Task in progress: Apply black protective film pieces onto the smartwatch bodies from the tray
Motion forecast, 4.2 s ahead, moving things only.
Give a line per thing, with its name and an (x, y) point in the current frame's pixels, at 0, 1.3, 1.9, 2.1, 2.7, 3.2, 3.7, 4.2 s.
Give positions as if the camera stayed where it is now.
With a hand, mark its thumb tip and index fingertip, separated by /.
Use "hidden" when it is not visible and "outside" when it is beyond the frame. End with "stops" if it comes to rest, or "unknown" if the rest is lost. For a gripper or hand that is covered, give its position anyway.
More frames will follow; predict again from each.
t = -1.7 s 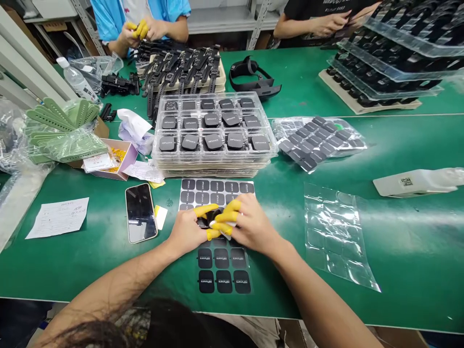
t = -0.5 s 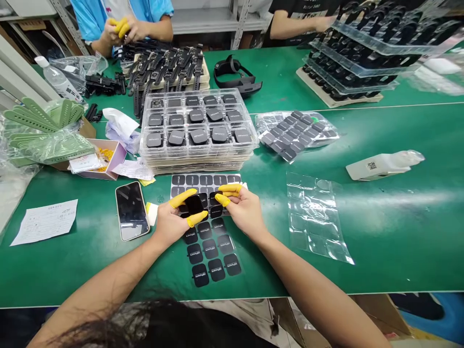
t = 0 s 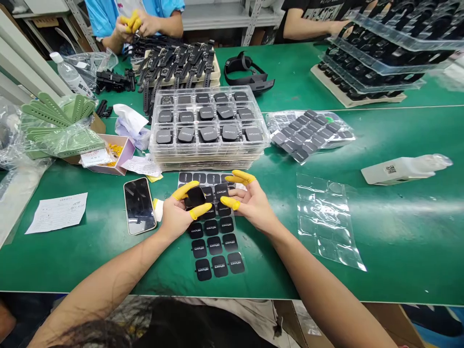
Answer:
black smartwatch body: (196, 197) (170, 230) (201, 202) (199, 204) (199, 205) (195, 199) (200, 206) (202, 208)
clear sheet of black film pieces: (215, 239) (213, 207) (216, 242) (201, 252) stops
black protective film piece: hidden hidden hidden hidden (222, 194) (221, 197) (208, 207) (201, 208)
left hand: (211, 207)/(198, 184) (187, 238)/(166, 215) (215, 221)/(209, 193) (213, 218)/(205, 194) (212, 218)/(204, 195) (209, 212)/(199, 190) (211, 217)/(206, 194) (210, 217)/(207, 195)
right hand: (222, 202)/(228, 175) (219, 213)/(217, 209) (230, 220)/(227, 208) (223, 198)/(228, 180) (223, 196)/(225, 187) (223, 193)/(225, 194) (212, 203)/(218, 196) (202, 202)/(209, 201)

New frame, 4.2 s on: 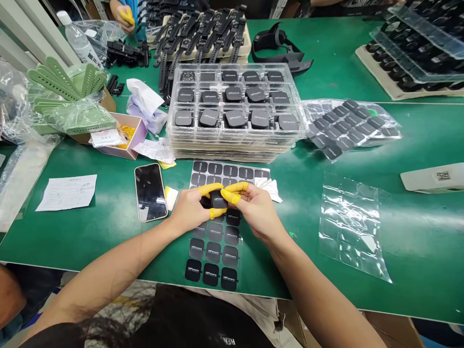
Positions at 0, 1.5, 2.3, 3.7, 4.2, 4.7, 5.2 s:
black smartwatch body: (217, 200) (221, 192) (208, 74) stops
black smartwatch body: (188, 75) (188, 75) (182, 79) (210, 196) (217, 196) (207, 200) (208, 200)
small white wiping cloth: (270, 189) (270, 189) (270, 189) (270, 189) (270, 189) (222, 197) (219, 200)
black protective film piece: (218, 200) (222, 191) hidden (209, 72) stops
left hand: (223, 210)/(222, 187) (217, 191)/(218, 189) (221, 196)/(224, 201) (223, 208)/(219, 185) (226, 210)/(219, 185) (222, 211)/(221, 189) (223, 212)/(222, 191)
right hand: (219, 194)/(225, 192) (229, 189)/(229, 182) (183, 87)/(186, 80) (216, 196)/(213, 199) (282, 193)/(279, 186) (221, 199)/(212, 200) (222, 195)/(218, 198)

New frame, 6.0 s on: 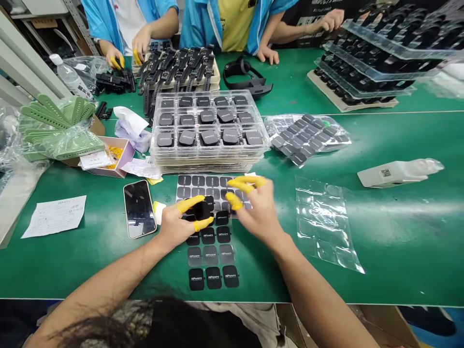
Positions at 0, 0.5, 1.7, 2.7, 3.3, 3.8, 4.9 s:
black smartwatch body: (200, 210) (198, 208) (206, 215) (207, 215) (207, 208) (178, 108) (164, 96)
clear plastic compartment tray: (207, 120) (207, 120) (207, 120) (207, 120) (207, 120) (207, 120) (203, 109)
black protective film piece: (208, 204) (213, 205) (207, 214) (207, 214) (205, 206) (174, 106) hidden
left hand: (211, 217)/(204, 200) (211, 219)/(202, 198) (212, 224)/(211, 203) (214, 223)/(211, 204) (204, 211)/(209, 201) (212, 213)/(211, 204) (197, 200)/(201, 197)
right hand: (229, 192)/(227, 183) (215, 200)/(217, 200) (204, 211)/(211, 207) (205, 212)/(214, 199) (208, 211)/(210, 203) (170, 103)/(170, 99) (253, 86)/(251, 88)

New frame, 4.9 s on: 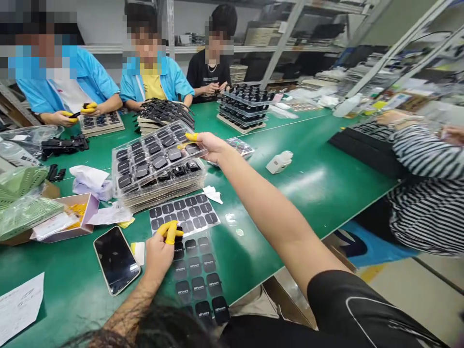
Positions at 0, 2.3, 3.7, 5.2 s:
black smartwatch body: (122, 153) (272, 185) stops
small white wiping cloth: (212, 194) (212, 194) (212, 194) (183, 225)
clear plastic compartment tray: (156, 157) (302, 205) stops
left hand: (174, 228)/(177, 225) (192, 242)/(179, 218) stops
right hand: (184, 137)/(184, 138) (177, 235)/(176, 227) (222, 205)/(218, 198) (182, 224)/(182, 228)

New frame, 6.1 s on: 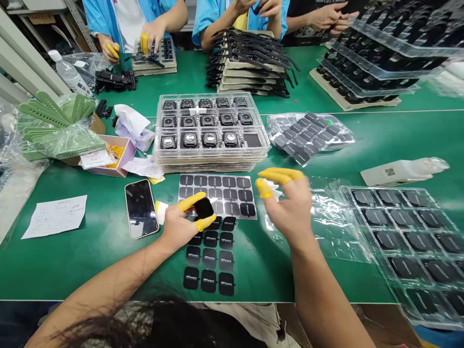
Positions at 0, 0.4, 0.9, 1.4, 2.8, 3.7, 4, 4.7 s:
black smartwatch body: (204, 208) (208, 216) (216, 218) (218, 231) (212, 218) stops
clear sheet of black film pieces: (210, 255) (210, 255) (231, 256) (235, 264) (207, 264) stops
black protective film piece: hidden hidden (221, 202) (217, 209) (221, 201) (210, 216) stops
left hand: (213, 217)/(205, 197) (214, 223)/(209, 208) (213, 223)/(214, 212) (224, 250)/(225, 222) (221, 231)/(218, 209) (217, 229)/(217, 208) stops
right hand: (256, 185)/(255, 182) (214, 210)/(210, 201) (217, 206)/(219, 200) (219, 207)/(217, 208) (224, 197)/(226, 198) (209, 215)/(216, 212) stops

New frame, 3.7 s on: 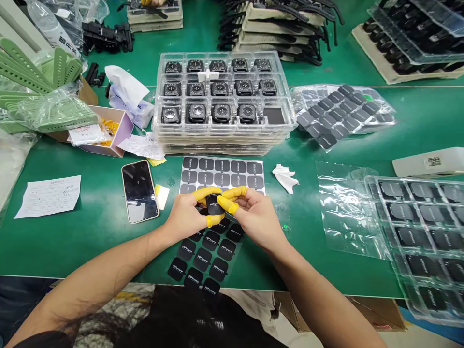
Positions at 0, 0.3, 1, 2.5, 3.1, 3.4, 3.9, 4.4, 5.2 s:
black smartwatch body: (214, 205) (214, 204) (214, 204) (215, 207) hidden hidden hidden (273, 112) (273, 112)
black smartwatch body: (246, 114) (246, 114) (246, 114) (246, 114) (244, 113) (250, 111) (213, 200) (209, 208) (215, 206)
black protective film piece: (215, 204) (215, 204) (214, 204) (215, 207) hidden hidden hidden (273, 112) (273, 112)
left hand: (220, 216)/(221, 194) (221, 216)/(222, 195) (219, 215)/(221, 195) (223, 219)/(223, 196) (220, 212)/(224, 195) (223, 213)/(222, 192) (225, 218)/(220, 186) (221, 219)/(221, 195) (228, 223)/(223, 197)
right hand: (213, 202)/(221, 199) (214, 201)/(221, 198) (213, 201)/(221, 198) (210, 206)/(214, 186) (247, 107)/(254, 108) (238, 121)/(249, 115) (208, 204)/(217, 194) (207, 206)/(214, 205) (295, 189)/(297, 183)

